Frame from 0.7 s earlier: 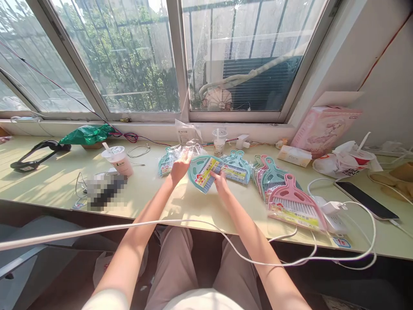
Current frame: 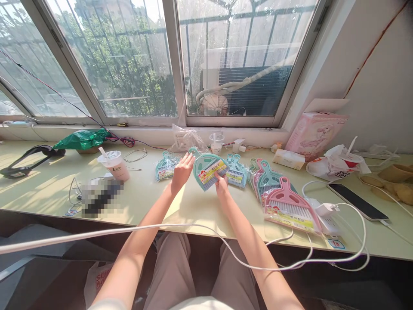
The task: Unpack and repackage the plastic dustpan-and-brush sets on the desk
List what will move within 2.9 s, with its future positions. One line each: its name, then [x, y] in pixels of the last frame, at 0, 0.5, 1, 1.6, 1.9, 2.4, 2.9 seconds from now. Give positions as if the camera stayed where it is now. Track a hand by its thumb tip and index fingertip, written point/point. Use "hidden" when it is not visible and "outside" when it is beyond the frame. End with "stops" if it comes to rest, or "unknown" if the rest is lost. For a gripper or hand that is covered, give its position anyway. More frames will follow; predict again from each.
green dustpan-and-brush set: [208, 170] [203, 176] [205, 173] [210, 168] [213, 170] [211, 172] [209, 170]
clear plastic bag: [190, 146] [182, 157] [191, 144] [196, 142] [187, 146] [185, 152] [189, 154]
left hand: [190, 163]/[196, 158] [189, 164]/[194, 161] [192, 164]/[197, 161] [189, 157]/[191, 153] [184, 159]/[182, 153] [171, 160]/[179, 155] [195, 173]/[196, 158]

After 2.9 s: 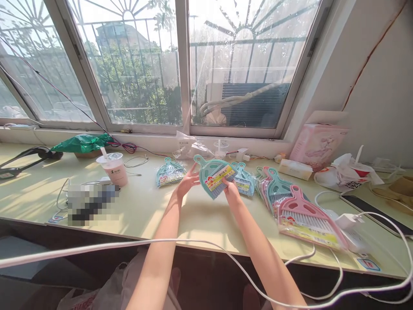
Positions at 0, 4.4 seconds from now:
clear plastic bag: [195, 158] [206, 173]
left hand: [201, 177]/[201, 163] [202, 169]/[214, 172]

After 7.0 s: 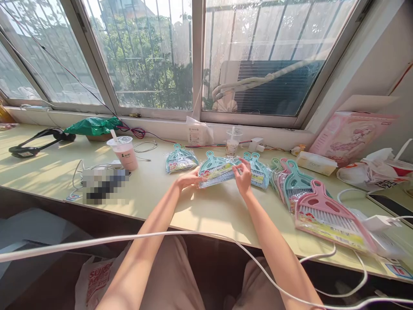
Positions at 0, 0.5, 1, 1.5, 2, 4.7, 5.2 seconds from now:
green dustpan-and-brush set: [217, 171] [220, 168] [219, 160] [220, 160] [204, 174] [182, 157] [181, 158]
clear plastic bag: [217, 173] [220, 170] [218, 164] [218, 163] [202, 179] [182, 160] [181, 161]
left hand: [208, 182]/[210, 169] [213, 173]/[211, 159] [208, 166]/[208, 163] [176, 171]/[179, 170] [173, 166]/[171, 167] [192, 168]/[189, 167] [189, 163]/[188, 164]
right hand: [232, 166]/[235, 171] [237, 170]/[239, 166] [231, 166]/[234, 162] [230, 165]/[228, 166] [216, 171]/[216, 172] unknown

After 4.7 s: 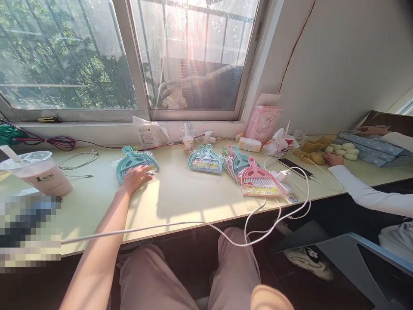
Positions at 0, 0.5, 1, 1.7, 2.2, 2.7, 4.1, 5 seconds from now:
mint green dustpan: [206, 159] [206, 159] [206, 159] [203, 156] [172, 163] [176, 162] [177, 158] [160, 151]
small green hand brush: [206, 160] [206, 160] [206, 160] [203, 156] [173, 164] [178, 161] [183, 157] [204, 163]
yellow printed label card: [206, 165] [206, 165] [206, 165] [200, 160] [176, 170] [182, 174] [195, 189] [195, 189]
left hand: [150, 175]/[148, 174] [146, 170]/[146, 171] [149, 172]/[155, 171] [168, 157]/[177, 167] [162, 164]/[161, 165] [163, 160]/[168, 159] [181, 163]/[175, 156] [151, 156]/[152, 154]

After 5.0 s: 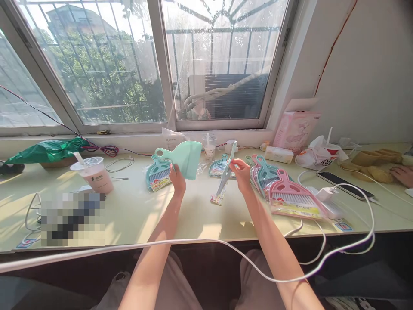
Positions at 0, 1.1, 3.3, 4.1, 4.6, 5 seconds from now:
mint green dustpan: [184, 158] [213, 174] hidden [196, 168] [209, 173] [206, 170]
small green hand brush: [226, 171] [213, 179] hidden [200, 170] [210, 175] [208, 171]
yellow printed label card: [217, 199] [217, 199] [217, 199] [207, 185] [218, 179] [213, 176]
left hand: [176, 162]/[177, 161] [210, 175]/[208, 169] unknown
right hand: [226, 163]/[229, 165] [214, 169]/[218, 163] [216, 182]/[222, 179] [210, 179]/[213, 178] [218, 175]/[222, 168] [220, 171]/[228, 165]

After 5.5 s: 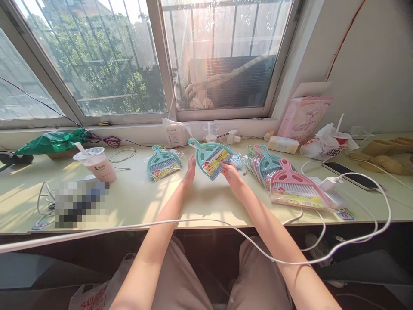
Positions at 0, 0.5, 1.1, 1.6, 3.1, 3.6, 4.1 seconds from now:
mint green dustpan: [212, 158] [221, 156] [225, 157] [226, 155] [214, 165] [210, 168] [208, 169]
small green hand brush: [213, 159] [222, 157] [225, 159] [226, 157] [216, 167] [212, 169] [210, 170]
yellow printed label card: [215, 162] [223, 160] [227, 161] [227, 160] [218, 168] [215, 169] [212, 170]
clear plastic bag: [192, 164] [192, 163] [195, 172] [185, 155] [181, 157] [179, 153] [184, 153]
left hand: [197, 160]/[199, 156] [198, 170]/[198, 169] [202, 171]/[204, 170] [189, 167]/[196, 170] [182, 171]/[184, 173] [182, 162]/[184, 161] [188, 162]/[191, 162]
right hand: [219, 162]/[219, 157] [226, 162]/[228, 155] [229, 163]/[231, 157] [229, 162]/[230, 156] [222, 169]/[222, 161] [218, 168]/[219, 165] [215, 169]/[215, 166]

